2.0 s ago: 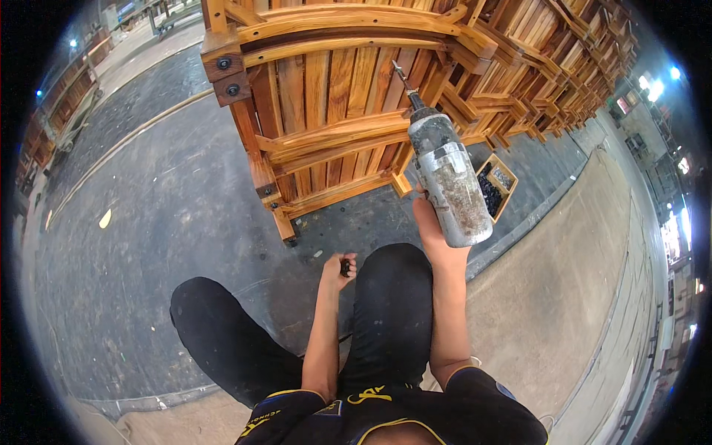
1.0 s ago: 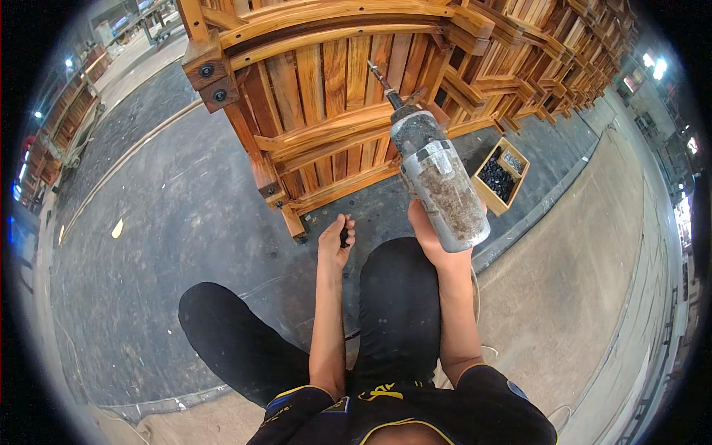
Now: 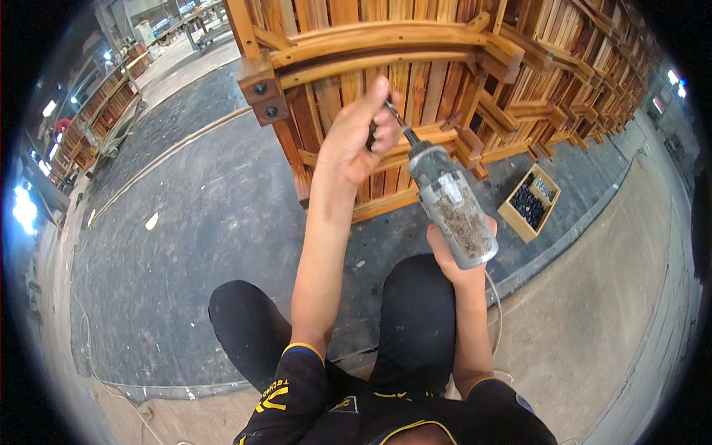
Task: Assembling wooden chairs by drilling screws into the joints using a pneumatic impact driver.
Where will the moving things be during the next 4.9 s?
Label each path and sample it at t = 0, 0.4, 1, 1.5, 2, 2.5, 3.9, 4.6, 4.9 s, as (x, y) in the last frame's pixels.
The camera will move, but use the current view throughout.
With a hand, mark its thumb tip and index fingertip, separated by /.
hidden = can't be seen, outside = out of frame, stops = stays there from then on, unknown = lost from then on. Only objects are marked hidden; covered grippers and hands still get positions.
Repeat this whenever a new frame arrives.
silver pneumatic impact driver: (451, 206) (454, 195) outside hidden hidden hidden hidden (512, 203) (474, 237)
handful of black plastic foot caps: (372, 135) (358, 132) outside outside (352, 42) hidden (427, 253) hidden hidden
left hand: (378, 82)/(392, 104) (362, 70)/(378, 91) unknown
right hand: (430, 233)/(444, 203) (429, 221)/(435, 200) outside outside unknown

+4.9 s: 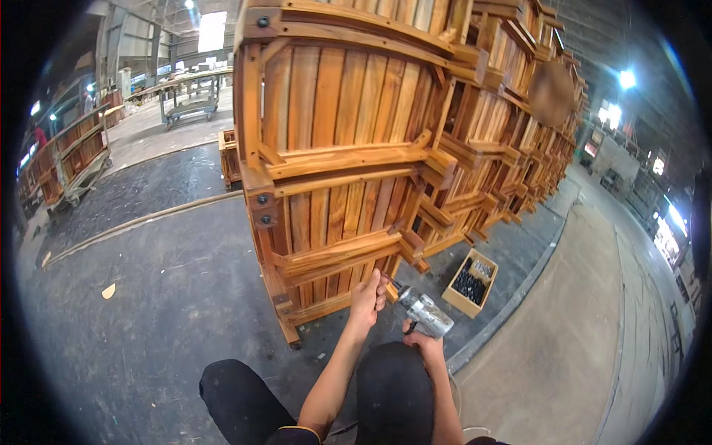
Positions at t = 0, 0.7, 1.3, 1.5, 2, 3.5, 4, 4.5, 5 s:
silver pneumatic impact driver: (425, 313) (419, 321) (428, 317) (424, 320) (427, 322) (423, 327) (418, 298) (410, 144) (389, 11)
handful of black plastic foot caps: hidden hidden hidden hidden (359, 328) (372, 288) (365, 271) (340, 174) (308, 41)
black plastic foot cap with screw: hidden hidden hidden hidden hidden hidden hidden (305, 84) outside
left hand: (374, 270)/(383, 282) (378, 263)/(383, 279) (363, 323)/(372, 331) (363, 333)/(370, 339) (362, 311)/(366, 314) (379, 260)/(386, 271) (366, 234)/(375, 244) (307, 90)/(328, 89) (300, 1)/outside
right hand: (407, 338)/(408, 325) (402, 342)/(403, 332) (407, 340)/(409, 329) (405, 342)/(407, 332) (406, 343)/(408, 333) (403, 348)/(406, 337) (402, 321)/(402, 306) (390, 184)/(394, 157) (377, 58)/(373, 40)

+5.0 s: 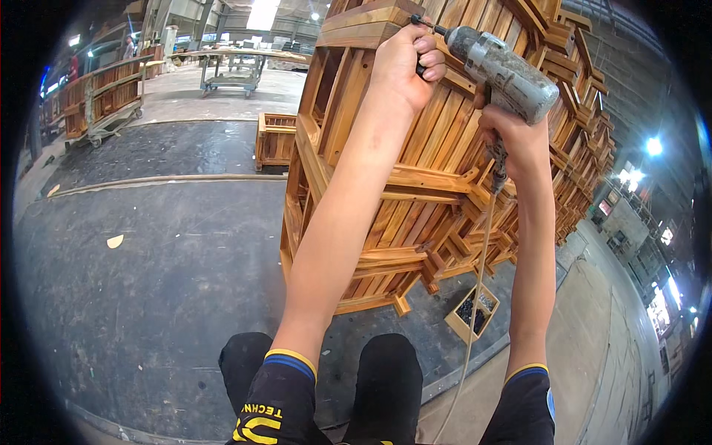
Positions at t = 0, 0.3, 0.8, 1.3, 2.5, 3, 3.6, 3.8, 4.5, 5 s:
silver pneumatic impact driver: (503, 76) (510, 73) (528, 50) (535, 24) (519, 24) (518, 22) (503, 229) (449, 307) (425, 331) (427, 338)
handful of black plastic foot caps: (421, 68) (423, 67) hidden hidden hidden hidden hidden hidden (379, 310) (392, 324)
left hand: (425, 30)/(428, 25) (428, 30)/(429, 25) (445, 93)/(457, 88) (426, 283)/(428, 286) (403, 313)/(403, 315) (403, 312)/(403, 315) (406, 308)/(404, 312) (406, 296)/(406, 300) (389, 298)/(391, 305) (394, 307)/(401, 313)
right hand: (482, 111)/(483, 94) (488, 112)/(486, 90) (512, 97)/(509, 77) (543, 79)/(536, 69) (532, 80)/(526, 72) (520, 76)/(504, 54) (477, 269)/(483, 243) (438, 329)/(441, 313) (416, 345)/(415, 336) (416, 349)/(417, 341)

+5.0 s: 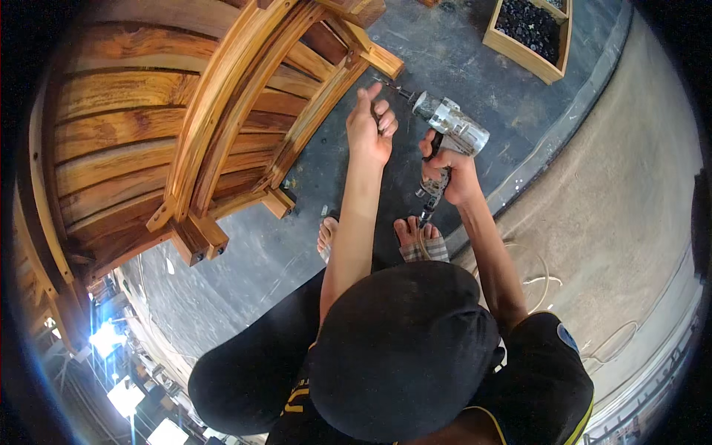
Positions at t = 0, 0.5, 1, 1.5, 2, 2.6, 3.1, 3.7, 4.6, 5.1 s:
silver pneumatic impact driver: (452, 126) (464, 141) (468, 143) (471, 145) (469, 143) (462, 135) (458, 125) (465, 128) (455, 127) (446, 118)
handful of black plastic foot caps: (377, 120) (379, 118) (383, 117) (393, 110) (394, 114) (392, 112) (398, 106) (401, 99) (393, 101) (389, 102)
left hand: (361, 90)/(384, 87) (378, 97)/(389, 96) (387, 87)/(398, 91) (398, 75)/(417, 87) (404, 80)/(415, 94) (406, 82)/(413, 94) (412, 79)/(421, 92) (412, 71)/(426, 87) (412, 82)/(415, 95) (403, 79)/(410, 82)
right hand: (437, 162)/(434, 140) (448, 173)/(446, 154) unknown

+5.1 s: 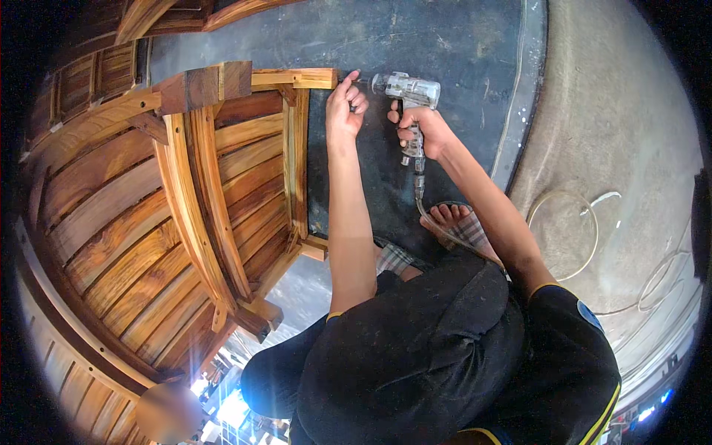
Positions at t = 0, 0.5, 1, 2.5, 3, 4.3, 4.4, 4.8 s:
handful of black plastic foot caps: (352, 106) (352, 104) (352, 114) (360, 163) (358, 163) (356, 166) (361, 165) (363, 166)
left hand: (349, 76)/(358, 73) (346, 75)/(357, 72) (350, 86)/(359, 83) (347, 148)/(352, 140) (343, 149)/(351, 146) (346, 150)/(353, 142) (347, 150)/(353, 143) (352, 149)/(358, 140)

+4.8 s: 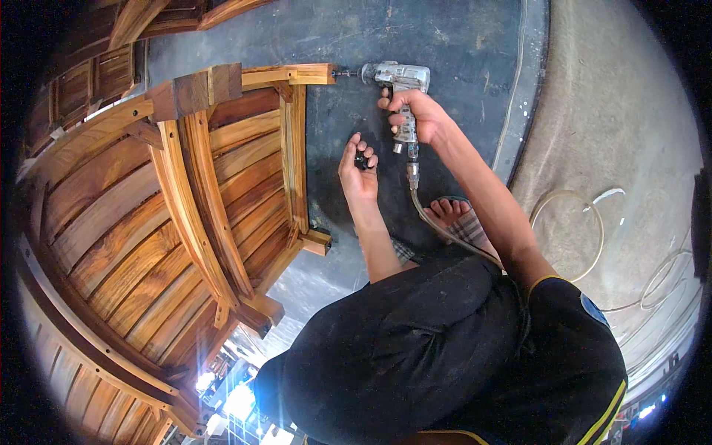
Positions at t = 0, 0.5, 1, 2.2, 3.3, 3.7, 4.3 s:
silver pneumatic impact driver: (399, 78) (396, 77) (405, 79) (417, 113) (418, 100) (441, 95) (439, 110)
handful of black plastic foot caps: (362, 160) (359, 159) (345, 150) (335, 120) (338, 119) (337, 117) (332, 122)
left hand: (349, 143)/(356, 134) (348, 143)/(353, 135) (329, 139)/(331, 129) (307, 83)/(330, 85) (297, 98)/(317, 77) (318, 104)/(328, 88) (309, 105)/(326, 91)
right hand: (392, 107)/(388, 95) (392, 108)/(388, 96) (404, 115)/(397, 101) (434, 155)/(419, 139) (427, 153)/(417, 135) (439, 155)/(425, 131) (445, 161)/(429, 139)

